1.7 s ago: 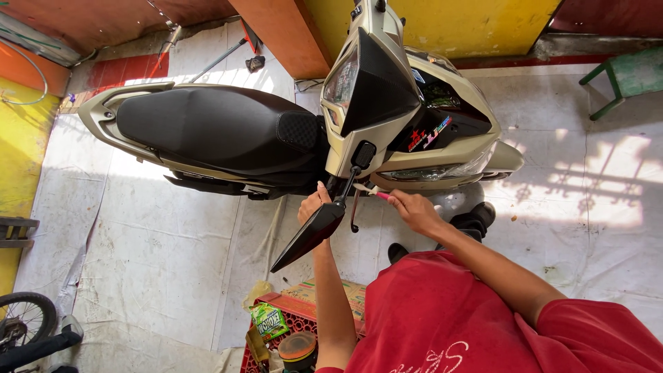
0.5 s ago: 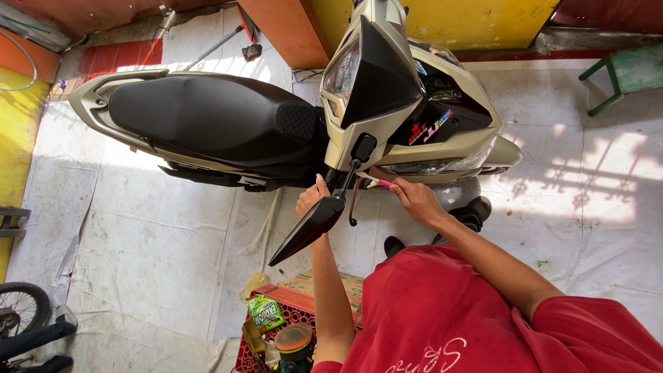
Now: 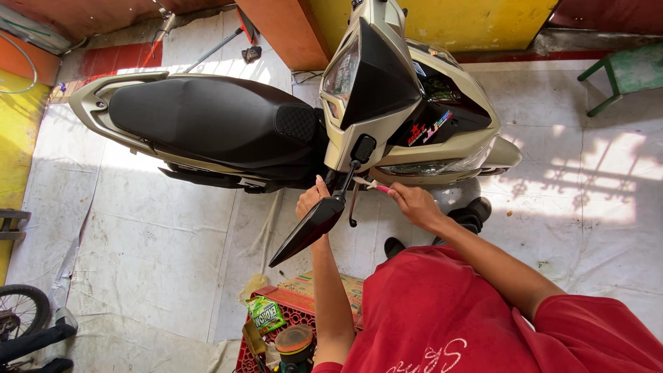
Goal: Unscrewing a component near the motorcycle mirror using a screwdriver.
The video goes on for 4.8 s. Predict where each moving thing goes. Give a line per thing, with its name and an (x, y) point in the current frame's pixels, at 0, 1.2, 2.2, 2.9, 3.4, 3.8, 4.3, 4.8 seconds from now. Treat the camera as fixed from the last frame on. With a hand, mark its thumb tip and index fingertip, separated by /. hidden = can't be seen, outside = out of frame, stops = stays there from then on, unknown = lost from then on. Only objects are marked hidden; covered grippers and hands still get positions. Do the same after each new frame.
small pink-handled brush: (377, 186) (376, 189) (374, 195) (372, 197) (375, 190) (370, 203) (373, 198) (376, 191)
right hand: (388, 191)/(394, 194) (388, 193)/(393, 195) (386, 200)/(389, 201) (388, 203)/(387, 205) (390, 197)/(388, 199) (384, 208)/(389, 208) (387, 204)/(389, 206) (388, 199)/(388, 198)

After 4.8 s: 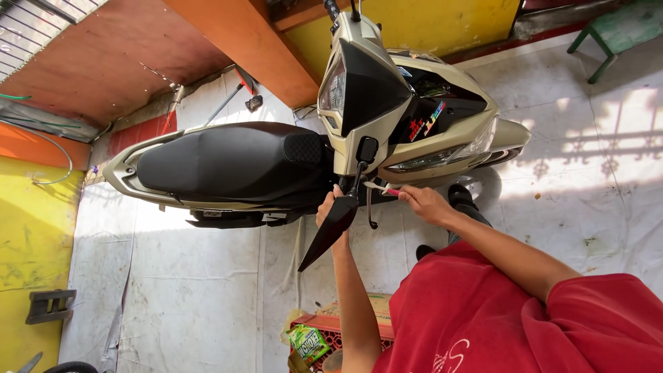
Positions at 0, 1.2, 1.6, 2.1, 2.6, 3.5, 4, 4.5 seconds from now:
small pink-handled brush: (386, 190) (388, 186) (388, 188) (387, 186) (386, 191) (385, 203) (386, 204) (390, 194)
right hand: (399, 194)/(399, 194) (401, 188)/(405, 189) (402, 191)/(406, 192) (399, 190)/(404, 191) (399, 193)/(401, 195) (398, 205)/(402, 207) (400, 207)/(404, 208) (403, 198)/(408, 200)

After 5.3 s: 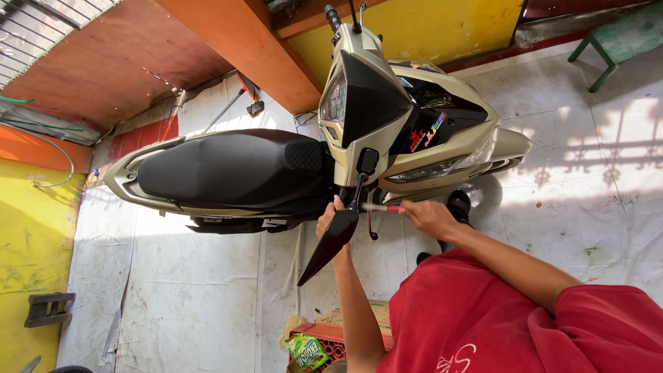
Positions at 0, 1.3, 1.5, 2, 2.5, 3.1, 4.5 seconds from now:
small pink-handled brush: (385, 208) (389, 196) (388, 208) (388, 213) (390, 202) (393, 193) (393, 208)
right hand: (401, 210)/(405, 212) (403, 199)/(409, 201) (400, 211)/(407, 211) (400, 216)/(410, 216) (404, 206)/(413, 210) (404, 198)/(412, 199) (405, 209)/(411, 211)

